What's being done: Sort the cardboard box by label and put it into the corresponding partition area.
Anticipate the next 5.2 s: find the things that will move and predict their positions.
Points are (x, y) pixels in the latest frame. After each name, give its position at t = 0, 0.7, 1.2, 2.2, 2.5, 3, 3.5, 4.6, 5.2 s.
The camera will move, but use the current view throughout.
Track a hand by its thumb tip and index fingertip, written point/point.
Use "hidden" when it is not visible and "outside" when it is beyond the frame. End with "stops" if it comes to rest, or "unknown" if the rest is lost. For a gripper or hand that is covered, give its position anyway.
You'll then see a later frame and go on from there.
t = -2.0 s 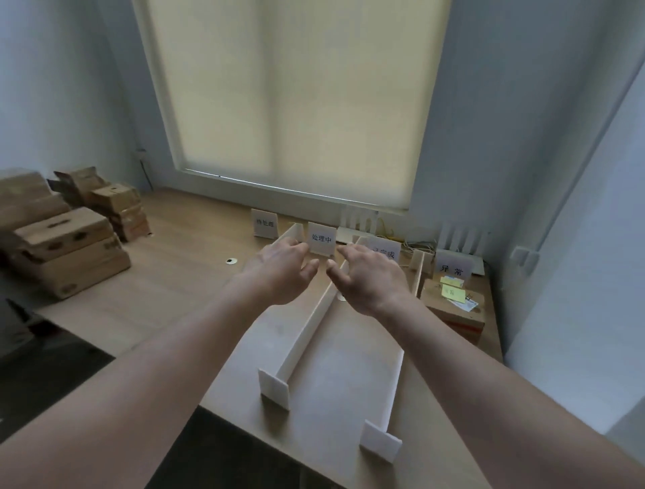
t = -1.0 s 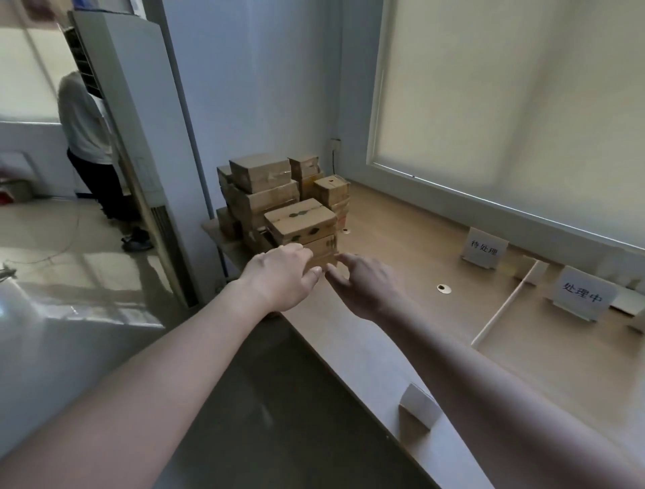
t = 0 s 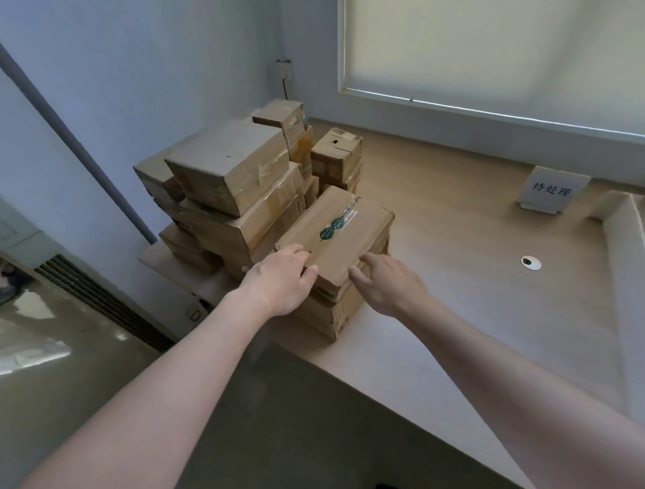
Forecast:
flat cardboard box with yellow note and green print: (337, 233) (336, 236) (348, 203) (424, 140) (488, 186) outside hidden outside outside
left hand: (315, 264)/(311, 251) (320, 222)/(319, 221) (315, 158)/(320, 166) (374, 155)/(372, 125) (425, 180)/(434, 156) outside unknown
right hand: (349, 261)/(361, 257) (356, 231)/(370, 222) (388, 187)/(386, 201) (453, 183)/(471, 175) (504, 229)/(558, 230) outside unknown

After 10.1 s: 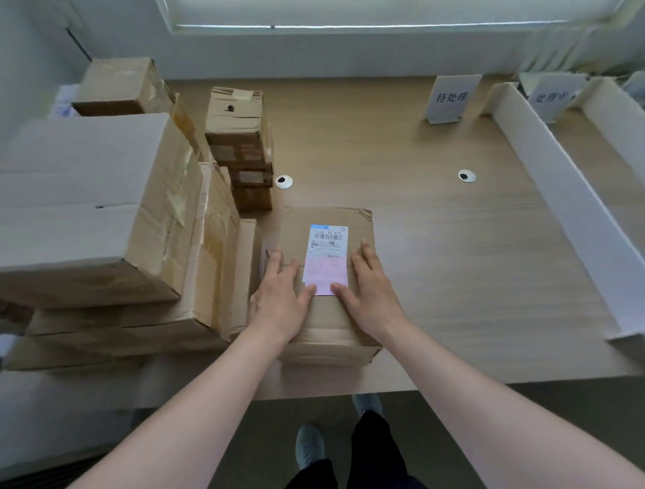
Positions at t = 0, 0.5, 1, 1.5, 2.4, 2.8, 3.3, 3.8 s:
cardboard box with curled pink note and barcode label: (326, 282) (453, 232) outside outside outside outside outside outside
left hand: (313, 283)/(296, 259) (446, 238)/(429, 195) outside outside outside outside outside outside
right hand: (335, 283)/(353, 250) (469, 247)/(495, 208) outside outside outside outside outside outside

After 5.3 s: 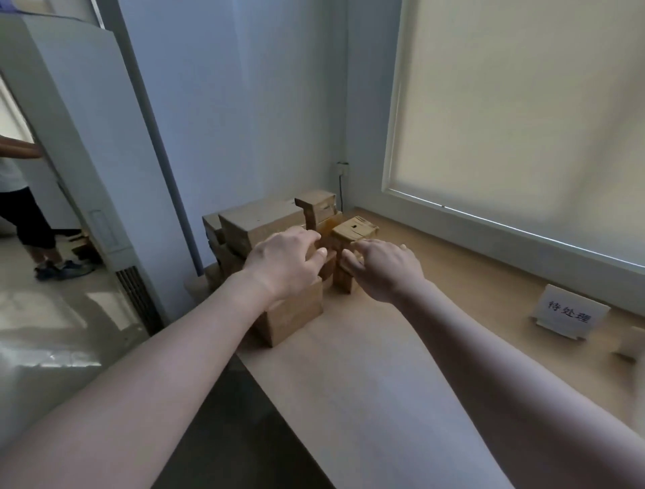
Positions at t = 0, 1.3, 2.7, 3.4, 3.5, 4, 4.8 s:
cardboard box with yellow note marked 1186: (260, 223) (244, 213) (245, 151) (286, 181) (298, 193) (455, 340) hidden
left hand: (327, 246)/(321, 231) (255, 208)/(263, 204) (234, 146)/(241, 157) (268, 188)/(279, 165) (278, 199)/(291, 176) (391, 312)/(423, 278) unknown
right hand: (345, 249)/(355, 262) (263, 211)/(280, 215) (265, 165)/(270, 170) (282, 210)/(303, 188) (290, 222)/(314, 202) (439, 411)/(514, 393) unknown

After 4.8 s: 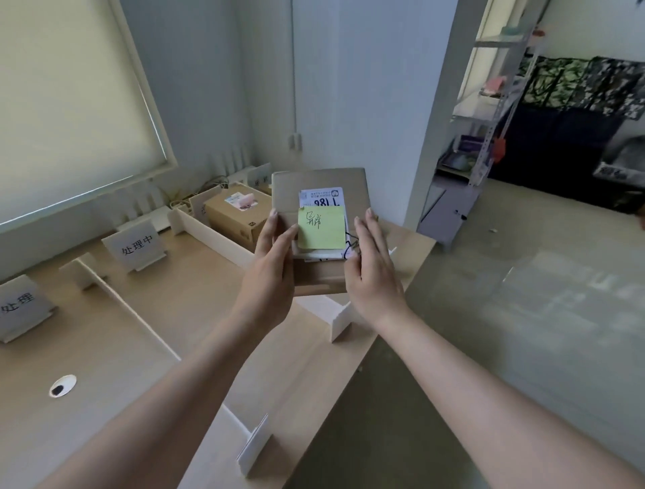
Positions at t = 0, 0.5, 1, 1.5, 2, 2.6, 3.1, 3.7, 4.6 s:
cardboard box with yellow note marked 1186: (322, 230) (374, 204) (355, 197) (344, 204) stops
left hand: (288, 250)/(297, 226) (369, 211)/(370, 194) (352, 198)/(349, 188) (353, 199)/(344, 195) (349, 201)/(339, 193) (355, 179)/(338, 177) (336, 242)/(297, 244) unknown
right hand: (356, 251)/(358, 218) (406, 203)/(396, 187) (378, 187)/(368, 181) (362, 191)/(353, 186) (360, 187)/(351, 183) (357, 167)/(341, 162) (333, 228)/(295, 215) outside unknown

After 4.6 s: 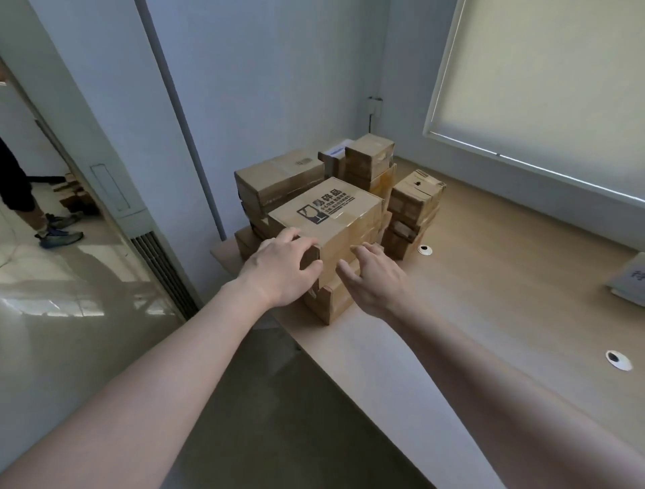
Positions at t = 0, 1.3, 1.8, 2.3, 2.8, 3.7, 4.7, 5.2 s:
fragile-marked cardboard box with pink note and 2786: (326, 220) (323, 199) (346, 120) (346, 92) (349, 91) outside outside outside
left hand: (323, 258)/(318, 237) (319, 160)/(324, 153) (300, 91)/(319, 117) (312, 93)/(323, 102) (302, 105)/(316, 98) (544, 261)/(578, 199) outside outside
right hand: (338, 256)/(353, 245) (334, 179)/(384, 174) (367, 96)/(377, 131) (353, 160)/(370, 125) (360, 120)/(373, 124) outside outside outside

